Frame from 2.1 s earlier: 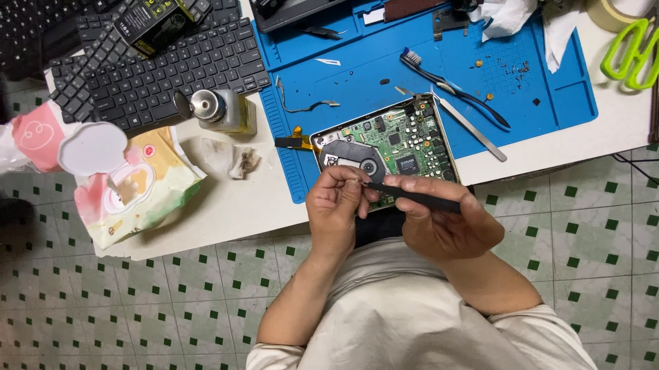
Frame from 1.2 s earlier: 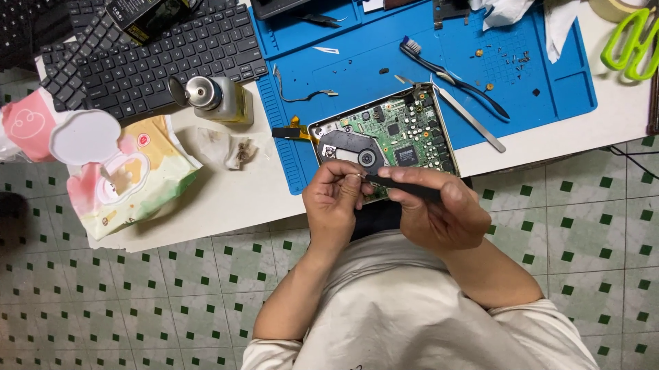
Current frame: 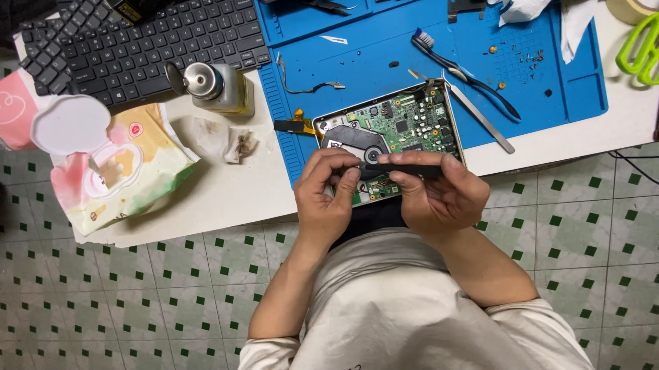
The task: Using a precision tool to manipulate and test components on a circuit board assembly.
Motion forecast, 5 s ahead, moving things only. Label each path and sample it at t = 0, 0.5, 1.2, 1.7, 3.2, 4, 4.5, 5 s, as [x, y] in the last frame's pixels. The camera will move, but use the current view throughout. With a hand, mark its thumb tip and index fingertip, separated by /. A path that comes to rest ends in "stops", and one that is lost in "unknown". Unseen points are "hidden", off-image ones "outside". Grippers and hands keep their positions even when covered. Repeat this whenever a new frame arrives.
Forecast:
black precision tweezers: [404, 170] [389, 161] [346, 166] [338, 168] [335, 168] [354, 160] [336, 177] [329, 171]
left hand: [354, 164]/[357, 161] [358, 213]/[365, 199] [363, 211]/[361, 199] [364, 211]/[362, 203] [378, 223]/[368, 210] [375, 220]/[364, 199] [375, 224]/[369, 210] [371, 219]/[363, 206]
right hand: [397, 172]/[449, 154] [383, 167]/[417, 144] [342, 169]/[347, 157] [335, 170]/[337, 161] [333, 171]/[337, 160] [355, 163]/[375, 136] [337, 177]/[340, 170] [335, 175]/[335, 158]

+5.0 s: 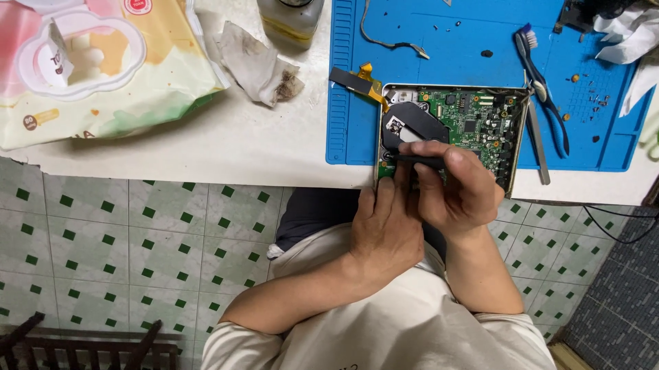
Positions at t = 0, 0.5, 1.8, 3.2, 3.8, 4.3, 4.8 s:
black precision tweezers: [419, 160] [422, 160] [424, 156] [461, 143] [461, 157] [458, 162] [459, 153]
left hand: [416, 219]/[412, 202] [416, 218]/[412, 207] [416, 219]/[413, 206] [404, 174]/[394, 148] [403, 167]/[404, 170] [406, 169]/[402, 170] [403, 174]/[395, 174]
right hand: [415, 165]/[448, 151] [415, 165]/[450, 154] [418, 163]/[456, 147] [495, 131]/[524, 115] [450, 164]/[517, 136] [449, 165]/[517, 149] [452, 155]/[516, 141]

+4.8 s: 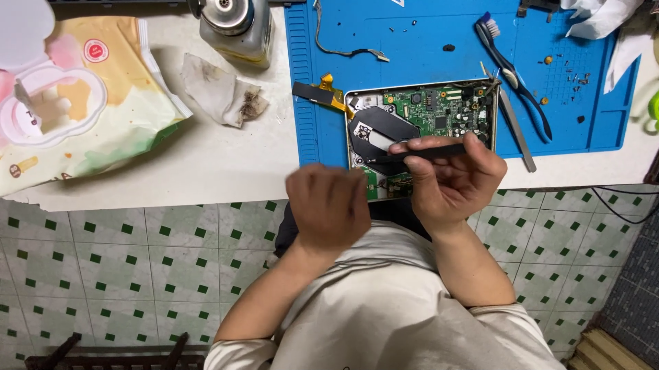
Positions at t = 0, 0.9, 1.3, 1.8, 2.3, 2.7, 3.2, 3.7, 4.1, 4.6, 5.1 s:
black precision tweezers: [420, 153] [412, 135] [412, 136] [410, 137] [413, 142] [410, 148] [412, 151] [413, 151] [412, 139] [409, 134] [407, 135]
left hand: [367, 180]/[361, 180] [388, 199]/[381, 159] [388, 198]/[383, 160] [386, 198]/[382, 161] [384, 197]/[381, 161] [382, 199]/[381, 162] [384, 199]/[382, 162] [383, 198]/[382, 161] [385, 198]/[382, 163] [386, 198]/[383, 163] [389, 202]/[385, 165]
right hand: [416, 156]/[471, 137] [408, 137]/[456, 106] [407, 137]/[457, 106] [405, 138]/[456, 106] [411, 144]/[461, 116] [408, 148]/[460, 122] [410, 154]/[462, 131] [411, 154]/[464, 130] [412, 138]/[460, 110] [411, 129]/[455, 102] [409, 131]/[454, 104]

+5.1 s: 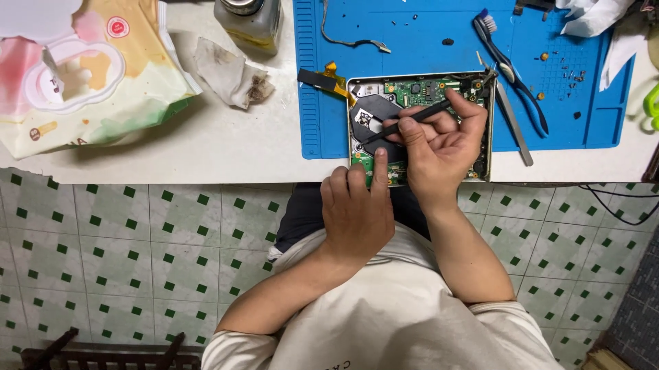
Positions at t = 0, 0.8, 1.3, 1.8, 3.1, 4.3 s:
left hand: [386, 186]/[383, 148] [387, 186]/[382, 148] [382, 183]/[382, 147] [378, 184]/[379, 146] [373, 180]/[376, 144] [366, 185]/[373, 162]

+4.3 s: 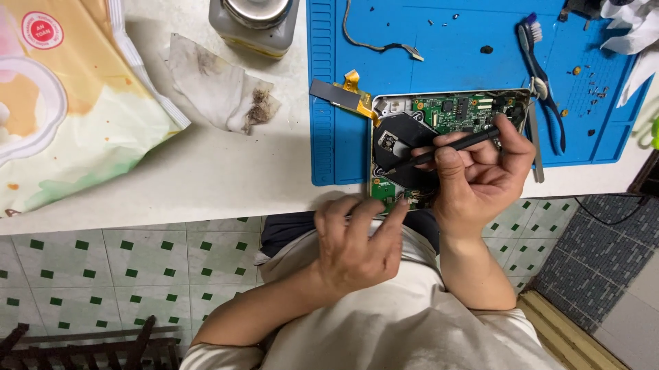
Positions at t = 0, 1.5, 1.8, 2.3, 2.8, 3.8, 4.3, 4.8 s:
black precision tweezers: [443, 151] [447, 175] [433, 191] [442, 188] [450, 180] [461, 173] [459, 191] [463, 194]
left hand: [394, 227]/[405, 203] [383, 176]/[385, 180] [380, 179]/[384, 182] [377, 182]/[381, 180] [390, 187]/[383, 176] [398, 185]/[386, 189] [398, 184]/[389, 190] [404, 186]/[392, 187]
right hand: [449, 151]/[497, 128] [432, 172]/[514, 160] [411, 198]/[473, 188] [422, 188]/[496, 185] [437, 178]/[513, 171] [445, 175]/[531, 158] [436, 185]/[523, 186] [440, 193]/[528, 194]

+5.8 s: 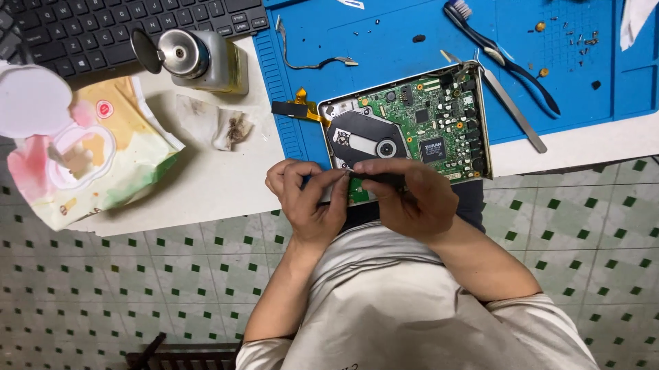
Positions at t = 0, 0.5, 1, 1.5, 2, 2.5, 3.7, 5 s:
black precision tweezers: [380, 178] [401, 188] [408, 180] [404, 187] [400, 173] [398, 167] [357, 156] [350, 152]
left hand: [345, 173]/[343, 174] [352, 175]/[349, 174] [353, 173]/[352, 176] [353, 173]/[350, 175] [356, 173]/[351, 171] [356, 176]/[345, 166] [393, 220]/[375, 204] [389, 219]/[373, 201]
right hand: [367, 187]/[378, 165] [385, 192]/[442, 184] [388, 184]/[450, 162] [378, 192]/[434, 184] [385, 179]/[433, 153] [388, 171]/[436, 149] [346, 165]/[364, 136] [339, 158]/[354, 128]

